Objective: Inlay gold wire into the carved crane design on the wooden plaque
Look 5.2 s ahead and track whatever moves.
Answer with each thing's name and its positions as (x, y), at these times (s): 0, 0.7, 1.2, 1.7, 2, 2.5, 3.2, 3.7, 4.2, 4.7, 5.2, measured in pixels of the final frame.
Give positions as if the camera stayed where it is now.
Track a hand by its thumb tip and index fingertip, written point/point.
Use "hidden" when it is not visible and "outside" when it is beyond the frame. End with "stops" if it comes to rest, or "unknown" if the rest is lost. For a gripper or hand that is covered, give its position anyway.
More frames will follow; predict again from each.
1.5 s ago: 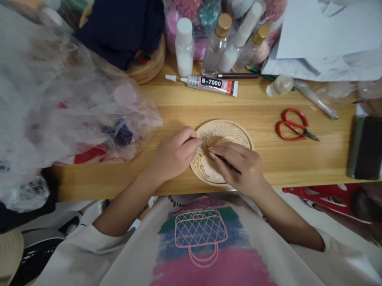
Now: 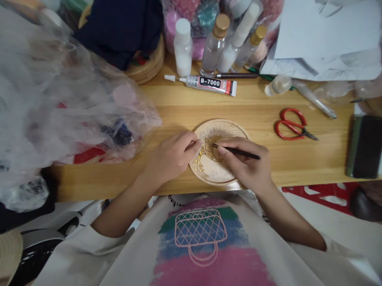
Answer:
black tweezers: (236, 151) (231, 149) (231, 150) (231, 149) (231, 149) (229, 149) (228, 148) (227, 148) (227, 150) (227, 149) (225, 147)
left hand: (198, 143)/(196, 147) (197, 143)/(196, 147) (197, 144)/(196, 148) (198, 145)/(200, 147) (197, 144)/(197, 148) (197, 144)/(197, 147) (196, 144)/(195, 147) (196, 144)/(195, 147) (192, 145)/(195, 142) (188, 161)/(194, 153) (194, 166)/(200, 156)
right hand: (218, 150)/(216, 150) (213, 149)/(210, 150) (213, 150)/(211, 150) (213, 148)/(210, 150) (213, 150)/(210, 150) (213, 149)/(210, 151) (211, 147)/(208, 148) (211, 147)/(207, 149) (212, 148)/(208, 150) (211, 147)/(208, 150) (211, 146)/(206, 147)

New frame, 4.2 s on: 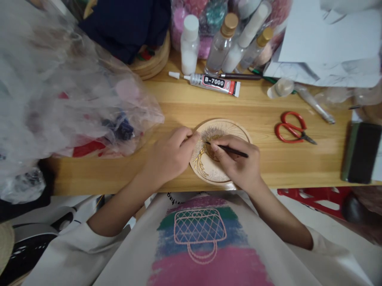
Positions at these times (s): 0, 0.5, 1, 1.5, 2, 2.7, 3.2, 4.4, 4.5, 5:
black tweezers: (228, 149) (228, 149) (226, 147) (226, 147) (226, 148) (226, 148) (226, 148) (267, 137) (268, 141) (267, 156)
thin gold wire: hidden hidden (136, 222) hidden hidden hidden hidden (130, 226) (126, 216) (106, 215)
left hand: (194, 143)/(196, 141) (189, 159)/(195, 151) (194, 164)/(201, 155) (203, 166)/(207, 157) (205, 166)/(211, 157) (204, 167)/(208, 156) (204, 168)/(209, 157) (192, 166)/(200, 156) (189, 164)/(198, 155) (185, 150)/(192, 144)
right hand: (213, 147)/(210, 149) (213, 146)/(209, 149) (212, 145)/(207, 146) (213, 145)/(208, 146) (213, 146)/(208, 147) (213, 145)/(209, 147) (213, 145)/(209, 147) (249, 133)/(246, 132) (250, 136)/(247, 134) (248, 151)/(246, 147)

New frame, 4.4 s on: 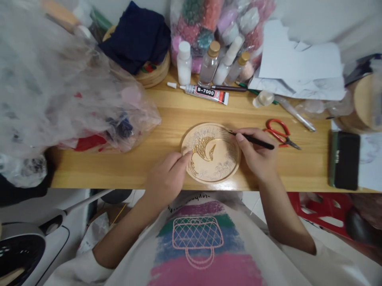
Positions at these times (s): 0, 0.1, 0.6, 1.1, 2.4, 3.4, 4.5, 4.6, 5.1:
black tweezers: (252, 139) (253, 142) (253, 157) stops
thin gold wire: (119, 214) (117, 204) (99, 199) (77, 193) hidden (130, 191) (128, 193) stops
left hand: (183, 163)/(192, 155) (181, 161)/(190, 154) (178, 148)/(185, 144) (185, 152)/(192, 146) (187, 156)/(191, 148) (190, 156)/(195, 148) stops
right hand: (236, 136)/(234, 135) (237, 138)/(235, 137) (236, 153)/(234, 149) stops

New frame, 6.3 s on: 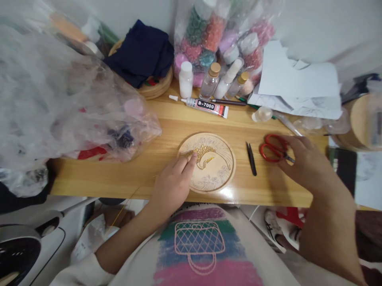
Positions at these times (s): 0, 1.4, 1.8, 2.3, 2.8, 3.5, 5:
red-handled scissors: (278, 150) (298, 148) (300, 150) (298, 151) (295, 151) (294, 152) (225, 138)
right hand: (275, 155)/(273, 137) (290, 154)/(293, 151) (290, 155)/(289, 151) (288, 157)/(285, 154) (286, 157)/(283, 152) (283, 158)/(281, 153) (233, 134)/(222, 145)

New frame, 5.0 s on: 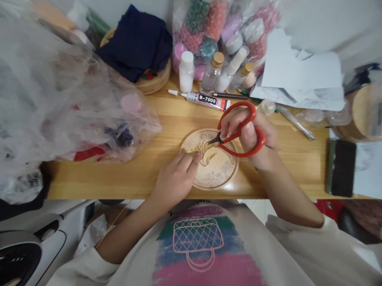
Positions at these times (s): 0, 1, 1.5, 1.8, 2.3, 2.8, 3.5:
red-handled scissors: (236, 133) (233, 141) (234, 141) (229, 142) (227, 144) (227, 143) (224, 144)
thin gold wire: (121, 212) (151, 180) stops
right hand: (242, 128)/(228, 141) (242, 136)/(233, 138) (241, 134)/(234, 140) (233, 137)/(227, 140) (230, 139)/(225, 141) (231, 137)/(226, 140) (226, 141)/(222, 141)

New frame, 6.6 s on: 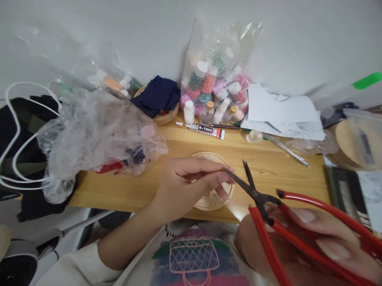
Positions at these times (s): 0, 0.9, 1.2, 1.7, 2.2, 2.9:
red-handled scissors: hidden hidden (273, 225) (279, 213) (282, 210) (282, 217)
left hand: (230, 174)/(237, 174) (227, 162)/(240, 175) (230, 164)/(243, 172) (227, 163)/(236, 180) (227, 163)/(239, 179) (222, 158)/(232, 166)

